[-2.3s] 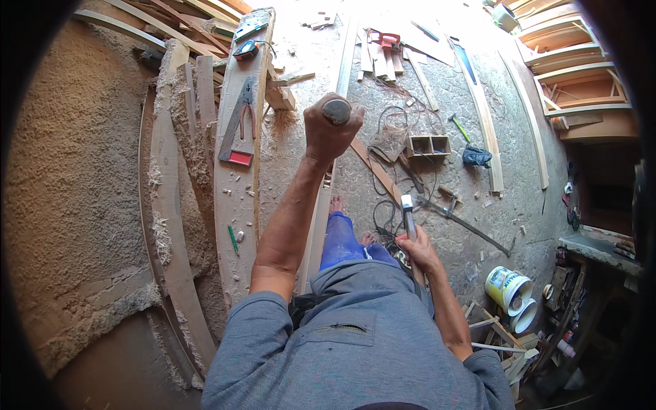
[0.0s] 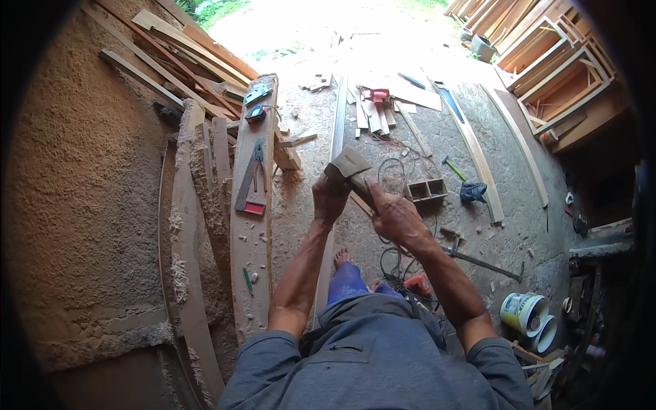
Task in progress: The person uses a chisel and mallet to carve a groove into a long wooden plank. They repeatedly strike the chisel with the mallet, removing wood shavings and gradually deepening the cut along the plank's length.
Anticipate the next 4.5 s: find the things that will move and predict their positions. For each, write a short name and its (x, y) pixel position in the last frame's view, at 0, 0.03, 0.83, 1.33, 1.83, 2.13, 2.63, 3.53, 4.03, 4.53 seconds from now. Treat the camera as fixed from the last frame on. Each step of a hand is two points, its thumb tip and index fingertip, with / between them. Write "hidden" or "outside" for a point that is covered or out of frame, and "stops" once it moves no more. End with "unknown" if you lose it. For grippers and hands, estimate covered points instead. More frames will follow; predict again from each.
chisel with smooth round-ended handle: (333, 180) (336, 195) (336, 132) (328, 132) (304, 146) (328, 154) (328, 143) (329, 122) (318, 138) (312, 147)
hatchet with wooden handle: (361, 184) (364, 187) (414, 254) (411, 258) (405, 256) (404, 246) (350, 148) (427, 280) (413, 288) (415, 288)
left hand: (352, 180)/(345, 179) (352, 192)/(344, 193) (351, 131)/(346, 136) (354, 130)/(344, 134) (324, 141)/(316, 146) (344, 151)/(334, 153) (346, 144)/(340, 141) (354, 127)/(343, 118) (334, 124)/(320, 125) (328, 136)/(320, 140)
right hand: (381, 212)/(375, 177) (382, 219)/(378, 184) (406, 268)/(410, 255) (403, 272)/(405, 263) (397, 271)/(398, 260) (398, 263)/(403, 242) (372, 179)/(367, 136) (420, 290)/(425, 276) (409, 299)/(414, 290) (411, 298)/(415, 286)

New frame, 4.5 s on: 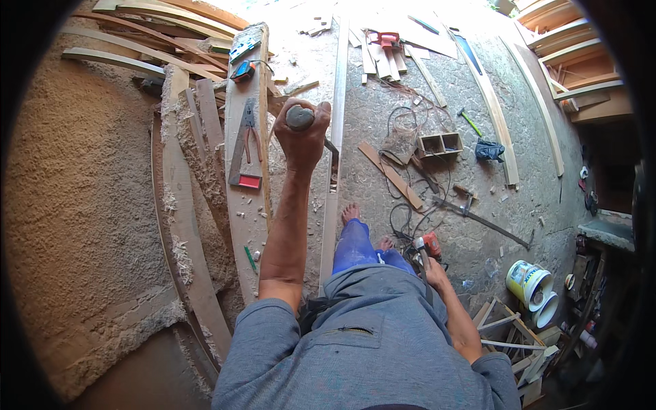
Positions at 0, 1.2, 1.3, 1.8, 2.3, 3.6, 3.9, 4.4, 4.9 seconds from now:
chisel with smooth round-ended handle: (305, 123) hidden hidden (328, 107) (324, 121) (305, 277) (290, 302) (281, 273) (258, 295)
hatchet with wooden handle: (425, 260) (351, 169) (350, 161) (378, 151) (429, 251) (447, 231) (431, 237) (423, 284) (390, 322)
long wooden door panel with mortise: (334, 174) (334, 174) (334, 174) (334, 174) (334, 174) (321, 199) (314, 192) (316, 183) (320, 168)
left hand: (325, 108)/(314, 115) (355, 142)/(349, 134) (353, 132)/(347, 126) (350, 103)/(339, 106) (343, 80)/(338, 86) (329, 249)/(309, 234) (316, 271)/(304, 269) (296, 272)/(285, 270) (286, 266)/(277, 264)
right hand: (421, 272)/(425, 258) (381, 196)/(364, 153) (379, 188)/(364, 145) (391, 184)/(391, 139) (422, 265)/(432, 247) (444, 249)/(446, 242) (428, 252)/(427, 246) (414, 289)/(422, 284) (388, 319)/(381, 327)

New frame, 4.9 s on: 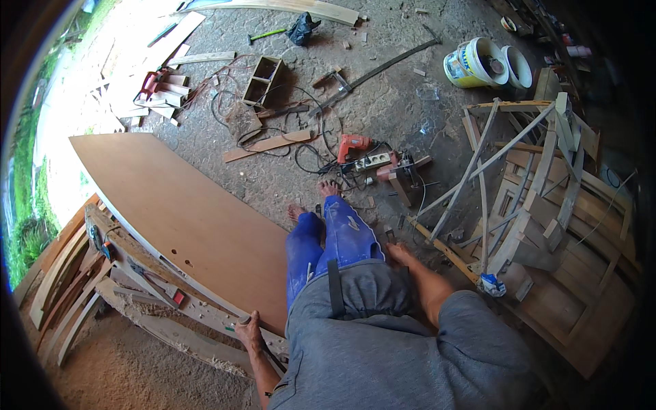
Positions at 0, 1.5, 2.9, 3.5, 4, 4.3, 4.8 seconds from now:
chisel with smooth round-ended handle: (263, 346) (285, 335) (356, 317) (356, 323) (350, 308) (342, 315) (329, 326)
hatchet with wooden handle: (392, 242) hidden (237, 272) (254, 280) (220, 275) (220, 270) (217, 283)
long wooden door panel with mortise: (195, 236) (197, 253) (269, 291) (267, 285) (206, 245) (216, 237) (222, 239)
left hand: (256, 312)/(252, 315) (272, 304)/(266, 309) (311, 305)/(313, 308) (316, 308)/(317, 316) (341, 303)/(337, 314) (343, 308)/(340, 317) (331, 319)/(329, 321)
right hand: (386, 243)/(390, 253) (348, 210)/(362, 209) (254, 267)/(235, 271) (267, 278)/(247, 275) (230, 273)/(218, 270) (230, 271)/(219, 262) (229, 278)/(217, 272)

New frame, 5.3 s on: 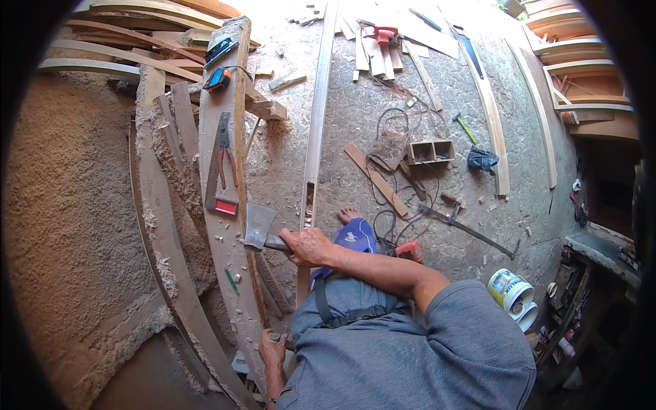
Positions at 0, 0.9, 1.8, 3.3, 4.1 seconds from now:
chisel with smooth round-ended handle: (274, 338) (256, 328) stops
hatchet with wooden handle: (277, 242) (291, 212) (273, 194) (345, 254) (319, 273)
long wooden door panel with mortise: (309, 213) (272, 278) (294, 309) (308, 305) (278, 316)
chisel with frayed mushroomed handle: hidden hidden hidden (294, 404) (222, 386)
left hand: (284, 336)/(271, 331) (263, 305)/(243, 302) (300, 323)/(301, 318) (291, 399)/(291, 393) (228, 381)/(222, 379)
right hand: (293, 254)/(290, 238) (292, 227)/(294, 208) (283, 208)/(284, 193) (337, 264)/(343, 248) (320, 285)/(324, 271)

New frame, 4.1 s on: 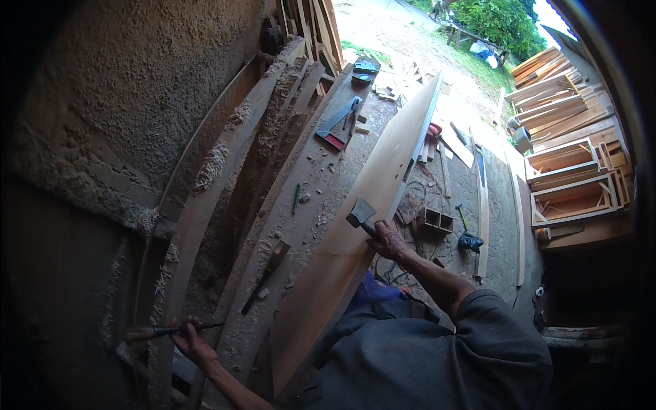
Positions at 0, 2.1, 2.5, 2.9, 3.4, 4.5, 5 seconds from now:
hatchet with wooden handle: (371, 230) (451, 245) (452, 238) (449, 222) (471, 131) (464, 153) (448, 139)
long wooden door panel with mortise: (369, 210) (412, 174) stops
chisel with frayed mushroomed handle: (172, 330) (430, 198) (426, 179) (426, 141) (421, 140) stops
left hand: (188, 327)/(178, 321) (437, 191)/(436, 188) (435, 182)/(435, 177) (435, 147)/(433, 148) (430, 146)/(427, 146) (426, 146)/(425, 149) (432, 152)/(429, 153)
right hand: (368, 242)/(376, 230) (447, 249)/(449, 242) (448, 243)/(450, 234) (450, 224)/(448, 222) (464, 137)/(469, 132) (460, 154)/(463, 147) (454, 149)/(453, 141)

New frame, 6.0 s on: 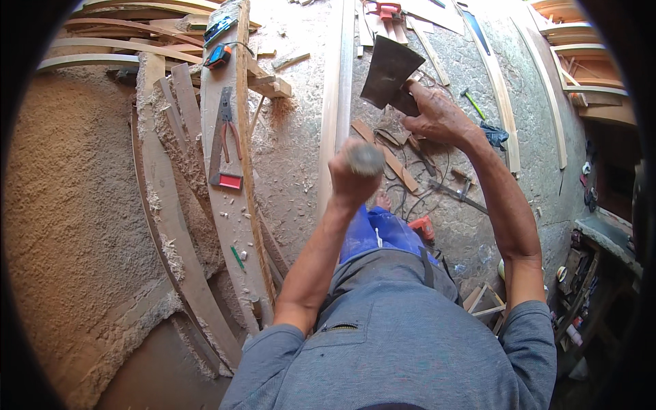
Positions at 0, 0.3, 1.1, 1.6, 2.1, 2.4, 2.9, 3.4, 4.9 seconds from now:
hatchet with wooden handle: (404, 97) (410, 30) (415, 173) (417, 196) (425, 211) (433, 221) (415, 223) (425, 227) (433, 255)
chisel with frayed mushroomed handle: (364, 160) (335, 95) (305, 178) (298, 176) (369, 161) (305, 182) (328, 183) (350, 183) (337, 169)
left hand: (378, 142)/(368, 143) (350, 96)/(348, 102) (342, 168)/(325, 169) (336, 170)/(323, 178) (391, 169)/(377, 168) (342, 165)/(332, 171) (378, 179)/(373, 171) (381, 183)/(370, 177) (366, 170)/(354, 171)
right hand: (410, 115)/(405, 87) (402, 52)/(405, 29) (403, 181)/(410, 175) (404, 207)/(411, 198) (412, 222)/(421, 212) (421, 231)/(431, 216) (410, 247)/(424, 218) (418, 257)/(436, 241) (409, 268)/(420, 254)

